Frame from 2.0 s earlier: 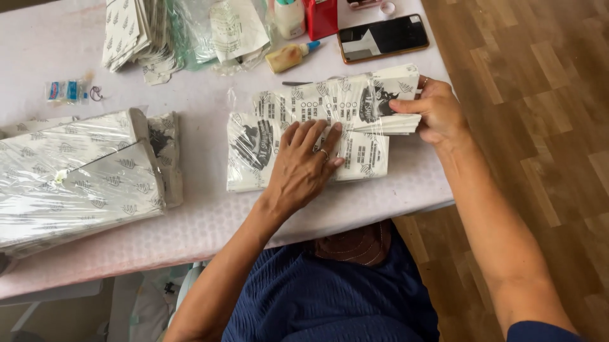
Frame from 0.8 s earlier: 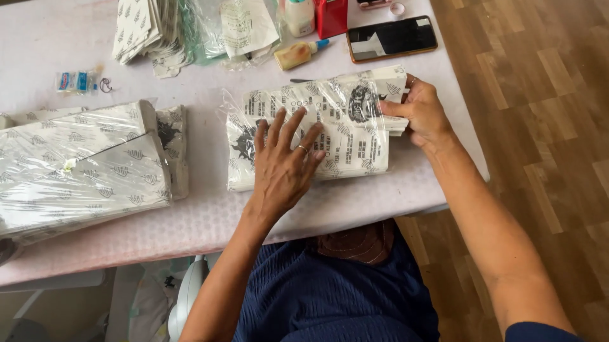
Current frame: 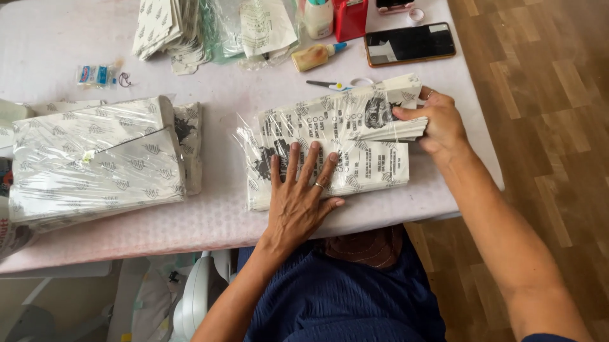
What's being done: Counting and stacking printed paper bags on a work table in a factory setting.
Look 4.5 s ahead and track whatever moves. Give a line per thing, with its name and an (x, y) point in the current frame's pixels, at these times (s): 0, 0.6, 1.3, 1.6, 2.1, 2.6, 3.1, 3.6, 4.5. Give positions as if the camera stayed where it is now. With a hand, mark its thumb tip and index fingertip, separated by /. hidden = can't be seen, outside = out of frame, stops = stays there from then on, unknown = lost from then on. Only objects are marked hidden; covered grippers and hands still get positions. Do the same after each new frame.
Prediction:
bundle of printed paper bags in a clear plastic sleeve: (331, 144) (334, 143) (336, 151) (336, 146) (333, 155) (327, 157) (316, 161) (313, 163) (303, 166)
left hand: (344, 202)/(335, 156) (264, 143)/(257, 142) (263, 149)/(248, 128) (345, 205)/(309, 149) (326, 214)/(315, 174) (312, 215)/(334, 167) (351, 202)/(319, 147) (340, 121)/(312, 114) (347, 142)/(320, 121)
right hand: (388, 111)/(398, 90) (390, 111)/(404, 89) (389, 116)/(402, 94) (391, 115)/(404, 94) (390, 119)/(404, 99) (383, 119)/(395, 99) (370, 128)/(378, 104) (369, 129)/(379, 102) (353, 128)/(361, 106)

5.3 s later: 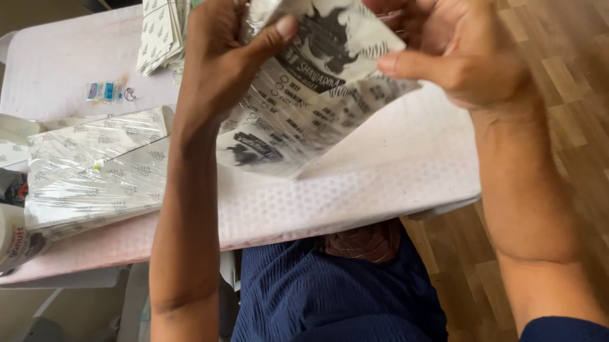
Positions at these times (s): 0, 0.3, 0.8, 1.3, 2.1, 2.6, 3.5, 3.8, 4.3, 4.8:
bundle of printed paper bags in a clear plastic sleeve: (306, 90) (319, 97) (309, 110) (307, 119) (302, 116) (298, 119) (315, 106) (325, 101) (321, 189) (317, 186)
left hand: (299, 25)/(277, 34) (259, 77)/(248, 53) (272, 102)/(240, 78) (258, 101)/(229, 55) (245, 95)/(242, 60) (240, 96)/(246, 70) (279, 170)/(210, 73) (307, 163)/(297, 146) (290, 160)/(296, 134) (254, 166)/(244, 189)
right hand: (379, 62)/(375, 11) (361, 105)/(358, 8) (383, 58)/(397, 61) (400, 69)/(391, 85) (324, 139)/(309, 135) (317, 110)/(292, 116) (343, 139)/(341, 149) (352, 131)/(342, 133) (378, 187)/(352, 164) (382, 177)/(355, 174)

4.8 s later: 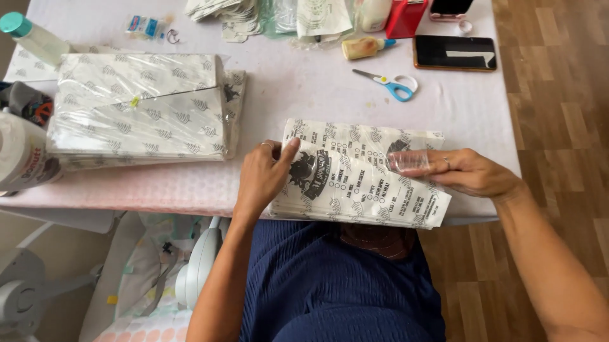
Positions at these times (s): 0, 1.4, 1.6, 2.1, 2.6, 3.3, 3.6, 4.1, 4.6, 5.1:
bundle of printed paper bags in a clear plastic sleeve: (360, 175) (370, 157) (372, 159) (369, 163) (368, 162) (365, 162) (363, 162) (362, 166) (368, 166) (362, 157)
left hand: (300, 141)/(281, 163) (316, 130)/(303, 103) (315, 136)/(307, 107) (311, 127)/(302, 120) (310, 131)/(305, 123) (318, 134)/(307, 127) (316, 133)/(303, 127) (309, 131)/(291, 119) (316, 143)/(296, 111) (292, 142)/(282, 129)
right hand: (428, 179)/(403, 171) (398, 174)/(369, 160) (392, 176)/(367, 162) (390, 174)/(366, 161) (390, 172)/(374, 148) (409, 183)/(406, 200) (418, 183)/(408, 199) (408, 184)/(414, 170) (426, 175)/(455, 150) (443, 157)/(448, 137)

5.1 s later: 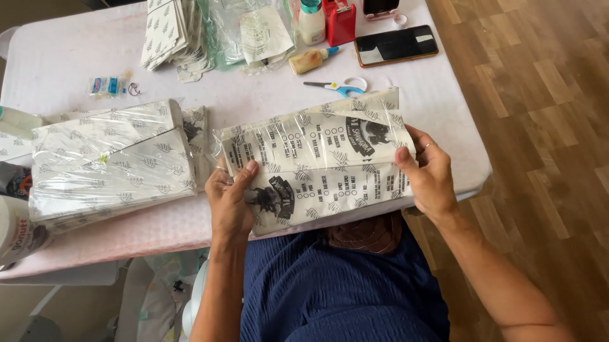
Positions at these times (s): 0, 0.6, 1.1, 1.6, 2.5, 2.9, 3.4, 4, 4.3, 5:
bundle of printed paper bags in a clear plastic sleeve: (319, 163) (316, 158) (318, 168) (319, 158) (302, 162) (310, 158) (311, 164) (312, 167) (317, 165) (339, 140)
left hand: (250, 163)/(241, 154) (252, 166)/(253, 169) (272, 161)/(264, 166) (314, 136)/(304, 129) (336, 139)/(327, 114) (279, 165)/(272, 133) (281, 166)/(268, 134) (270, 152)/(251, 124) (308, 143)/(292, 105) (312, 158)/(307, 132)
right hand: (389, 148)/(395, 127) (380, 142)/(389, 124) (377, 141)/(388, 121) (375, 126)/(370, 106) (339, 148)/(322, 118) (339, 158)/(328, 125) (336, 158)/(329, 126) (354, 163)/(347, 110) (403, 137)/(405, 111) (366, 218)/(379, 184)

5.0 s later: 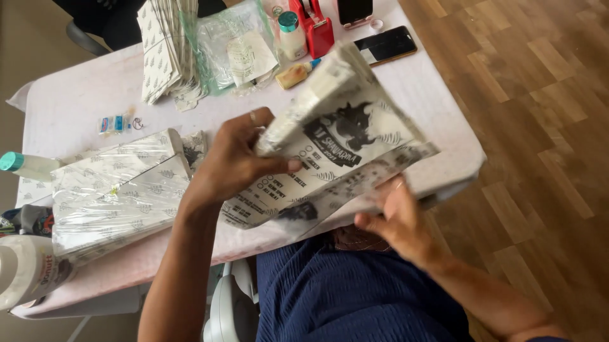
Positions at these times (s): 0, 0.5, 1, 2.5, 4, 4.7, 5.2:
bundle of printed paper bags in a clear plastic sleeve: (324, 147) (295, 135) (280, 137) (297, 132) (297, 127) (299, 123) (296, 127)
left hand: (297, 167)/(290, 144) (265, 154)/(246, 145) (243, 157)/(234, 137) (285, 113)/(280, 100) (314, 117)/(283, 111) (307, 114)/(293, 105) (324, 147)/(283, 71)
right hand: (360, 218)/(371, 184) (339, 171)/(366, 57) (293, 128)/(325, 74) (314, 117)/(319, 78) (302, 175)/(294, 42) (327, 137)/(347, 12) (313, 121)/(319, 62)

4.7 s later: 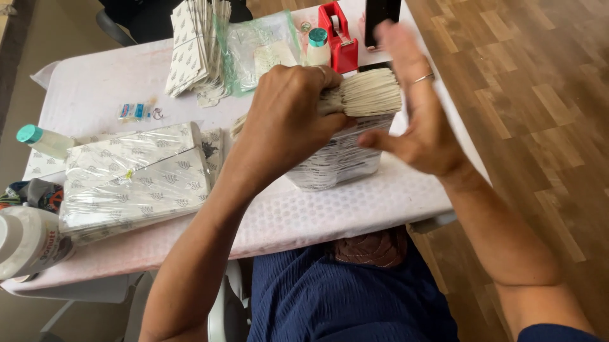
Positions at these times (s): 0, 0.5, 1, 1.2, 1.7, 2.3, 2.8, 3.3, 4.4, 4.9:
bundle of printed paper bags in a clear plastic sleeve: (333, 128) (329, 132) (315, 108) (315, 122) (332, 156) (325, 162) (321, 179) (322, 171) (344, 159) (334, 176)
left hand: (342, 121)/(330, 110) (351, 155)/(323, 78) (268, 105)/(253, 95) (256, 120)/(247, 118) (264, 157)/(258, 157) (267, 158)/(268, 167) (271, 163)/(268, 178) (271, 155)/(273, 171) (312, 158)/(299, 145) (304, 132)/(286, 146)
right hand: (363, 143)/(398, 33) (348, 127)/(362, 74) (384, 150)/(376, 120) (382, 152)/(396, 141) (388, 156)/(443, 111) (373, 168)/(394, 136) (360, 209)/(361, 170) (368, 202)/(368, 162) (360, 150)/(367, 122) (357, 174)/(374, 160)

